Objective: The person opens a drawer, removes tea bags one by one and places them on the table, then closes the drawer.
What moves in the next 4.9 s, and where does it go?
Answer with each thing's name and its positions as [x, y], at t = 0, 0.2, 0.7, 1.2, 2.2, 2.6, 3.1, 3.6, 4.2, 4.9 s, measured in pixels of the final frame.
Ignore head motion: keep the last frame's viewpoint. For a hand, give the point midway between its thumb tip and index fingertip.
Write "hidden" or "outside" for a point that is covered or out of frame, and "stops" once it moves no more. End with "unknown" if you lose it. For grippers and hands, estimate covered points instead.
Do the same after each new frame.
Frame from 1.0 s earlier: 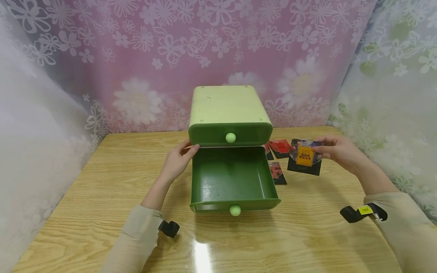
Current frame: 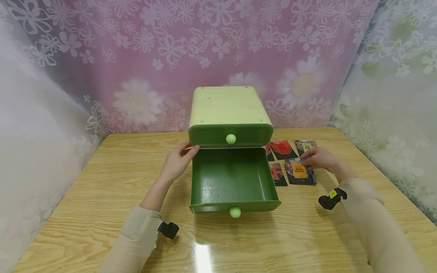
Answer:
right hand: [304, 161] [303, 161] [301, 163] [302, 162] [305, 154] [290, 159] [270, 175] [239, 219] [234, 222] [231, 224]

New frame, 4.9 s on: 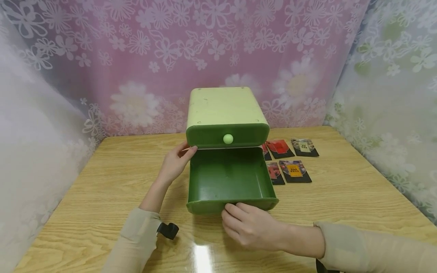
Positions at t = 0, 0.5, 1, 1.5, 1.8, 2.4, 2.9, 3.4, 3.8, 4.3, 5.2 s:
green drawer with round knob: [230, 182] [231, 179] [231, 177] [231, 174] [231, 172] [230, 170] [230, 168] [230, 167] [229, 166] [229, 165] [228, 161]
right hand: [229, 223] [231, 209] [231, 204] [232, 199] [232, 196] [231, 189] [229, 187] [229, 184] [228, 182] [228, 181] [227, 174]

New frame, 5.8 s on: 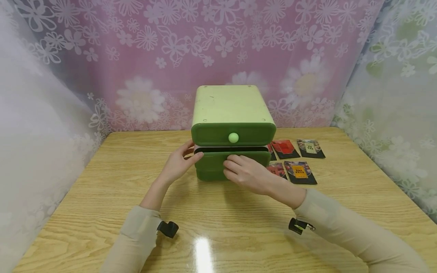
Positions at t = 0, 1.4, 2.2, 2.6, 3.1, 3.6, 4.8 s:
green drawer with round knob: [220, 176] [220, 176] [220, 176] [228, 172] [228, 172] [228, 174] [230, 177]
right hand: [230, 171] [231, 168] [233, 177] [229, 181] [229, 181] [229, 185] [230, 190]

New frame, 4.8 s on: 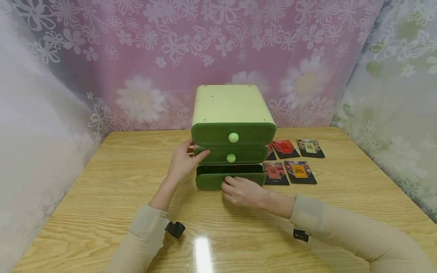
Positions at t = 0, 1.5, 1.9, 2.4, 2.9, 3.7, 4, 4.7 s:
green drawer with round knob: [230, 177] [231, 185] [231, 188] [232, 191] [232, 192] [232, 194] [232, 196] [233, 199]
right hand: [230, 190] [231, 206] [231, 212] [231, 219] [231, 223] [230, 231] [231, 235] [233, 243]

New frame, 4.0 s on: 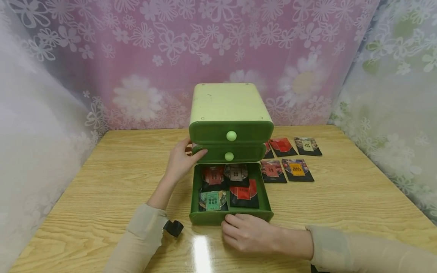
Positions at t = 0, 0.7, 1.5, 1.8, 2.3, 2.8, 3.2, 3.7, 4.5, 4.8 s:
black tea bag with pale pink label: [236, 175] [236, 175] [236, 175] [236, 175] [231, 179] [228, 178] [230, 175] [234, 168] [262, 163] [286, 154]
right hand: [229, 233] [231, 241] [246, 189] [245, 183] [241, 185] [245, 187] [244, 182] [249, 171] [286, 169] [307, 161]

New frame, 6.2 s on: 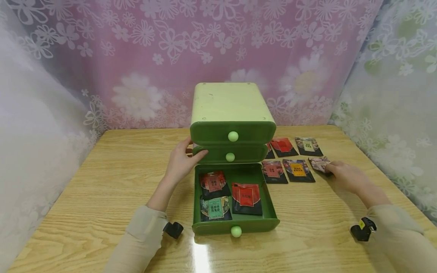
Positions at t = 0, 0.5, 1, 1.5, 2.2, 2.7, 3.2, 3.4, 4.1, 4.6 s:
right hand: [331, 175] [330, 178] [329, 168] [317, 161] [280, 165] [254, 184] [247, 187] [247, 188] [246, 191] [247, 192]

